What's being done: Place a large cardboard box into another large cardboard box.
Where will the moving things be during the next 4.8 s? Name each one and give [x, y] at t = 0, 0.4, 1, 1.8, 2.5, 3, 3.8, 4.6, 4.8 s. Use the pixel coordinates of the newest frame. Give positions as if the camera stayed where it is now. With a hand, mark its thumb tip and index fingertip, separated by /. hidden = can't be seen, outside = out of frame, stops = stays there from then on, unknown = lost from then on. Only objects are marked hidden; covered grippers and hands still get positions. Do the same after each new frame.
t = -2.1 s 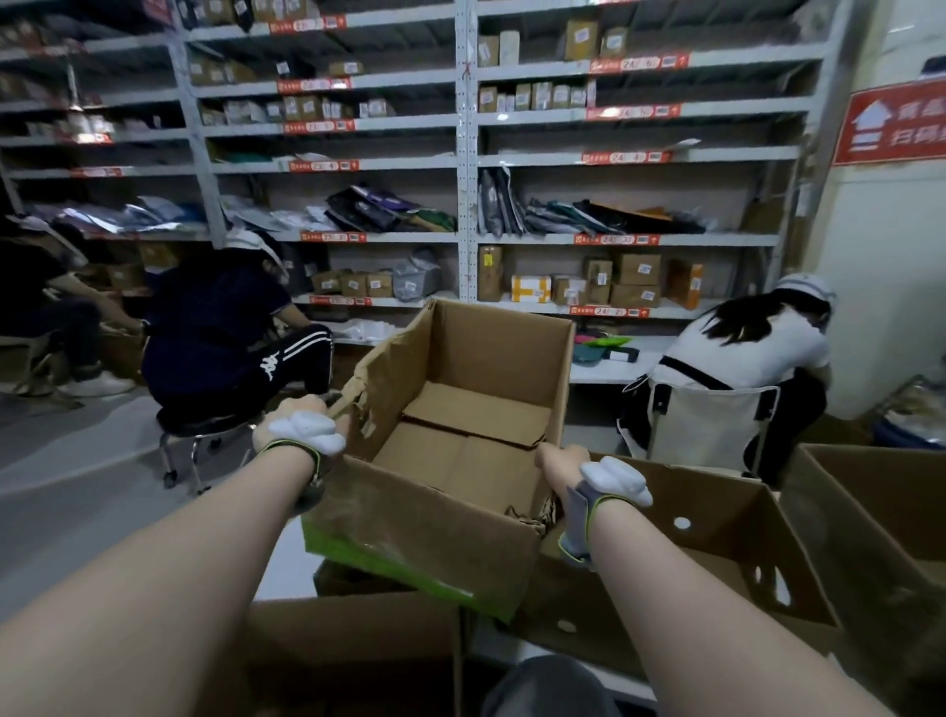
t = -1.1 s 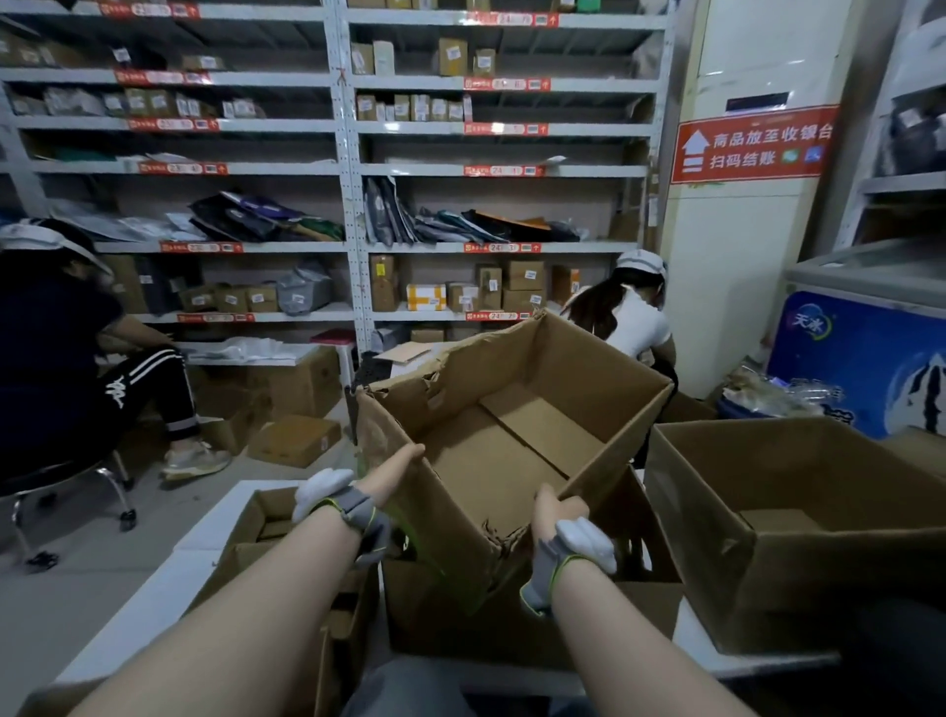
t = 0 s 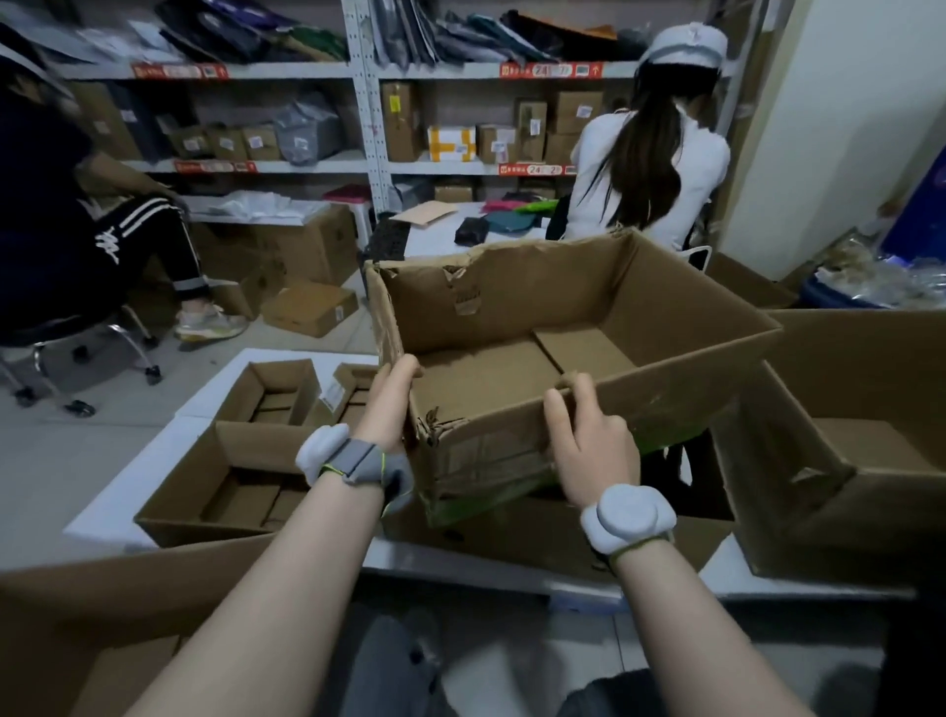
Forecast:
torn cardboard box with green base: [554, 370] [545, 370] [543, 368] [567, 361] [554, 358] [555, 372] [553, 373] [554, 391] [553, 390]
left hand: [431, 358]/[427, 373] [413, 359]/[424, 364] [416, 348]/[434, 358] [409, 330]/[437, 348] [369, 324]/[383, 337] [380, 326]/[394, 342] [395, 321]/[379, 336] [410, 327]/[397, 337] [409, 329]/[396, 338]
right hand: [551, 389]/[560, 382] [547, 380]/[551, 344] [652, 409]/[646, 427] [647, 427]/[622, 427] [614, 439]/[599, 452] [605, 440]/[592, 457] [583, 424]/[575, 442] [574, 429]/[567, 446] [574, 429]/[569, 448]

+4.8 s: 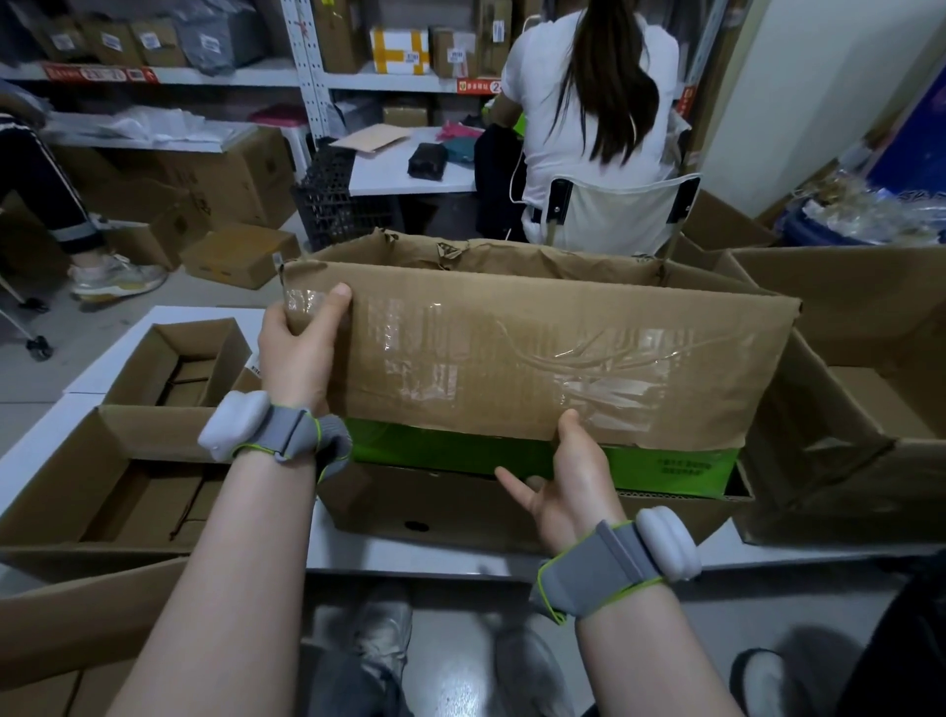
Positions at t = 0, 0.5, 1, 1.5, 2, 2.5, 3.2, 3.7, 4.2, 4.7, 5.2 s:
torn cardboard box with green base: [540, 359] [541, 364] [546, 370] [535, 358] [526, 349] [522, 365] [519, 367] [522, 369] [523, 375] [523, 377] [523, 384]
left hand: [338, 280]/[322, 293] [339, 295]/[328, 297] [358, 300]/[330, 303] [340, 286]/[321, 304] [314, 317]/[314, 347] [303, 339]/[326, 369] [309, 344]/[305, 364] [336, 343]/[307, 359] [342, 355]/[323, 369] [337, 358]/[324, 370] [341, 377]/[339, 393]
right hand: [567, 408]/[558, 427] [593, 403]/[614, 415] [698, 383]/[800, 386] [705, 375]/[793, 376] [698, 398]/[739, 397] [692, 413]/[732, 417] [667, 416]/[725, 418] [673, 398]/[748, 378] [699, 361]/[747, 392] [688, 368]/[747, 383] [686, 390]/[734, 416]

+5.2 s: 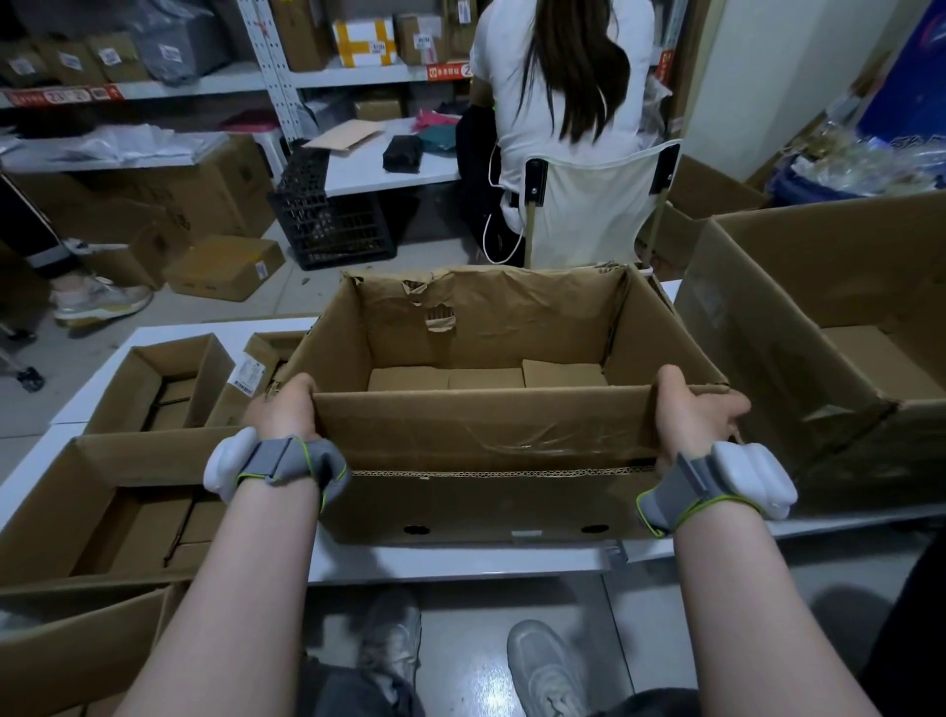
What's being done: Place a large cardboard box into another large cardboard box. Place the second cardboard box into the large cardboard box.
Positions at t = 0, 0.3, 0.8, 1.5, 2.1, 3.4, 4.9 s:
torn cardboard box with green base: [500, 377] [498, 383] [497, 387] [499, 388] [500, 388] [509, 387] [536, 354]
left hand: [311, 386]/[308, 403] [318, 393]/[295, 403] [326, 401]/[286, 386] [371, 436]/[358, 443] [386, 439]/[364, 444] [392, 451]/[364, 434] unknown
right hand: [671, 369]/[725, 391] [666, 381]/[725, 404] [654, 390]/[652, 386] [610, 389]/[625, 407] [616, 425]/[616, 416] [567, 458]/[554, 465] [146, 702]/[197, 608]

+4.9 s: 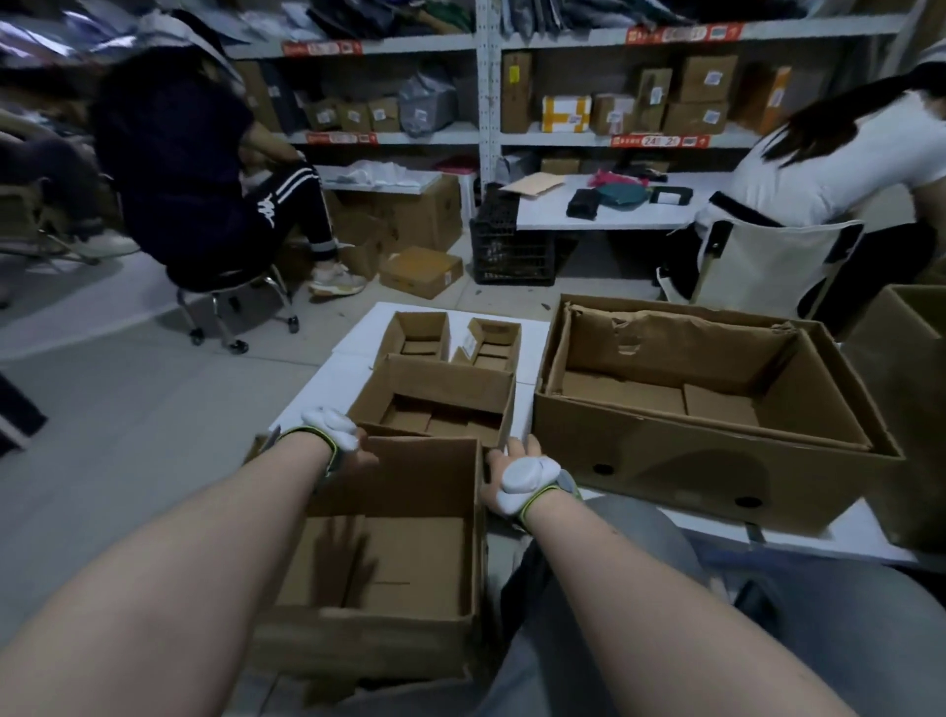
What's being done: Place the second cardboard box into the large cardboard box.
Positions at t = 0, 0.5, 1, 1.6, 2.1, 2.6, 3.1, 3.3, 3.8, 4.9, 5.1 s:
brown cardboard box with black lettering: [377, 554] [373, 555] [368, 561] [378, 539] [362, 499] [382, 403] [421, 349] [476, 307] [568, 297] [693, 312] [672, 329]
right hand: [485, 479]/[497, 449] [462, 526]/[495, 482] [469, 516]/[481, 509] [495, 523]/[499, 535] [498, 516]/[505, 536] [497, 494]/[498, 495] [500, 475]/[496, 464] [525, 453]/[519, 439] [567, 446]/[590, 430] [805, 367]/[830, 367] [793, 372]/[835, 354]

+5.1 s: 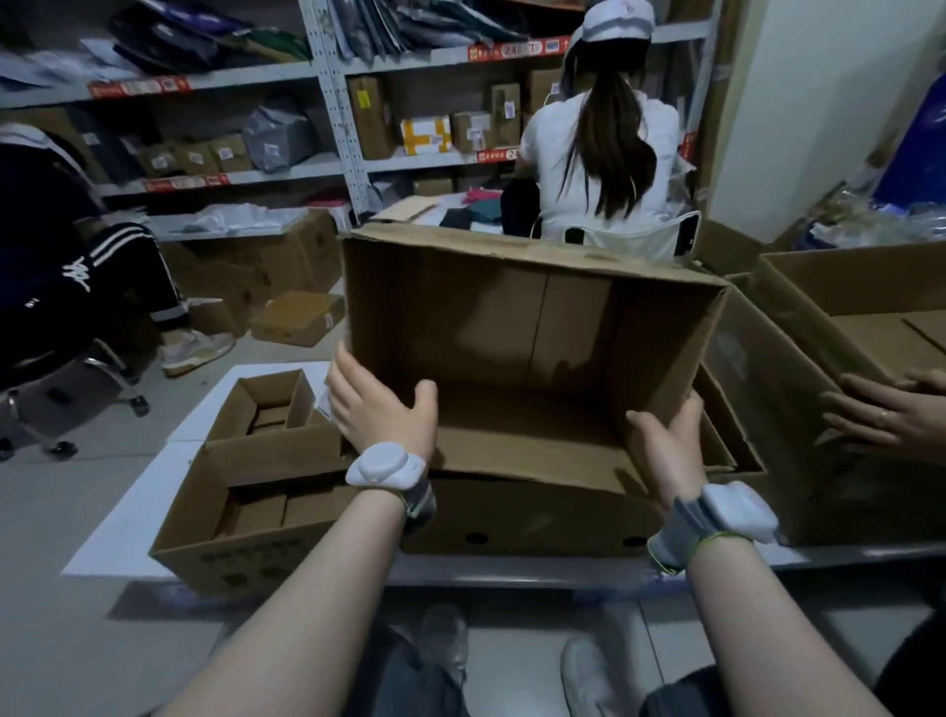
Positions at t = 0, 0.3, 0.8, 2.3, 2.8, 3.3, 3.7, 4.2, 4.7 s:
brown cardboard box with black lettering: [525, 359] [516, 362] [526, 348] [542, 324] [538, 327] [538, 333] [538, 333] [547, 342] [556, 339]
left hand: [418, 383]/[342, 346] [388, 411]/[334, 389] [380, 426]/[383, 416] [404, 368]/[394, 381] [393, 340]/[380, 359] [387, 335]/[395, 375] [376, 333]/[385, 376] [383, 324]/[389, 377] [398, 319]/[406, 378]
right hand: [634, 405]/[676, 373] [635, 411]/[660, 378] [635, 444]/[646, 442] [661, 377]/[712, 385] [657, 355]/[714, 365] [666, 345]/[724, 359] [667, 346]/[727, 362] [682, 344]/[742, 365] [701, 344]/[759, 367]

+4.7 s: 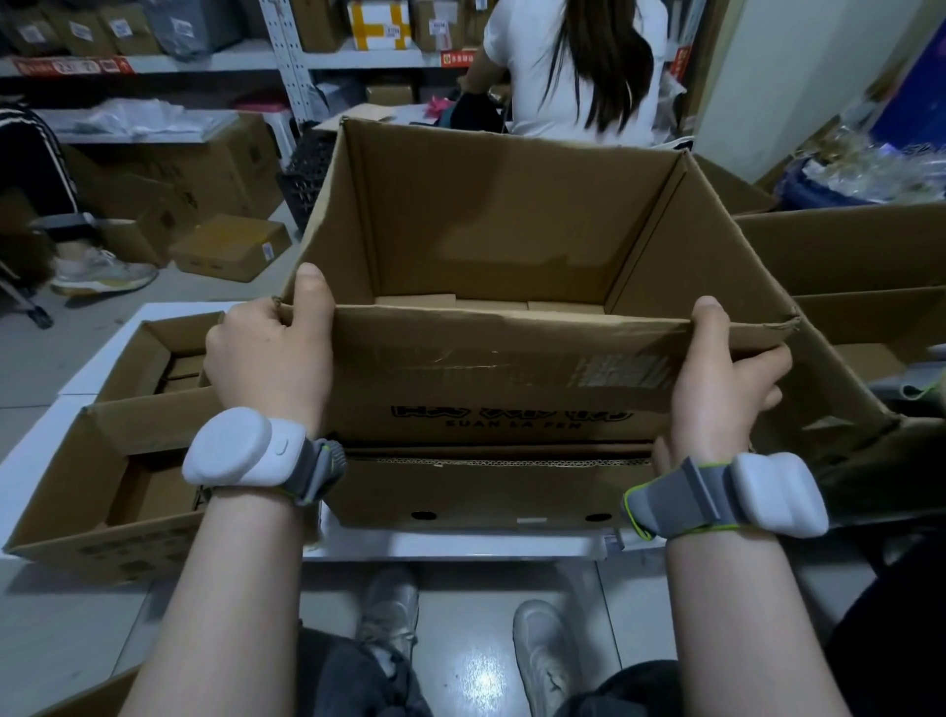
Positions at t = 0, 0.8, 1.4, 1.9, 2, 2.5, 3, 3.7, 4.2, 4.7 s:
brown cardboard box with black lettering: [525, 291] [524, 308] [522, 316] [516, 320] [514, 320] [515, 322] [517, 318] [513, 325] [513, 331] [512, 337]
left hand: [297, 255]/[311, 342] [313, 268]/[322, 347] [333, 286]/[333, 353] [331, 309]/[338, 362] [332, 310]/[342, 359] [340, 316]/[347, 360] [397, 329]/[382, 332] [404, 355]/[374, 364] [408, 360]/[373, 373] [410, 372]/[373, 389]
right hand: [713, 303]/[775, 333] [704, 299]/[767, 334] [683, 311]/[747, 342] [669, 317]/[731, 349] [666, 319]/[730, 350] [660, 327]/[738, 343] [627, 322]/[681, 307] [588, 354]/[658, 339] [589, 359]/[655, 347] [585, 363]/[654, 355]

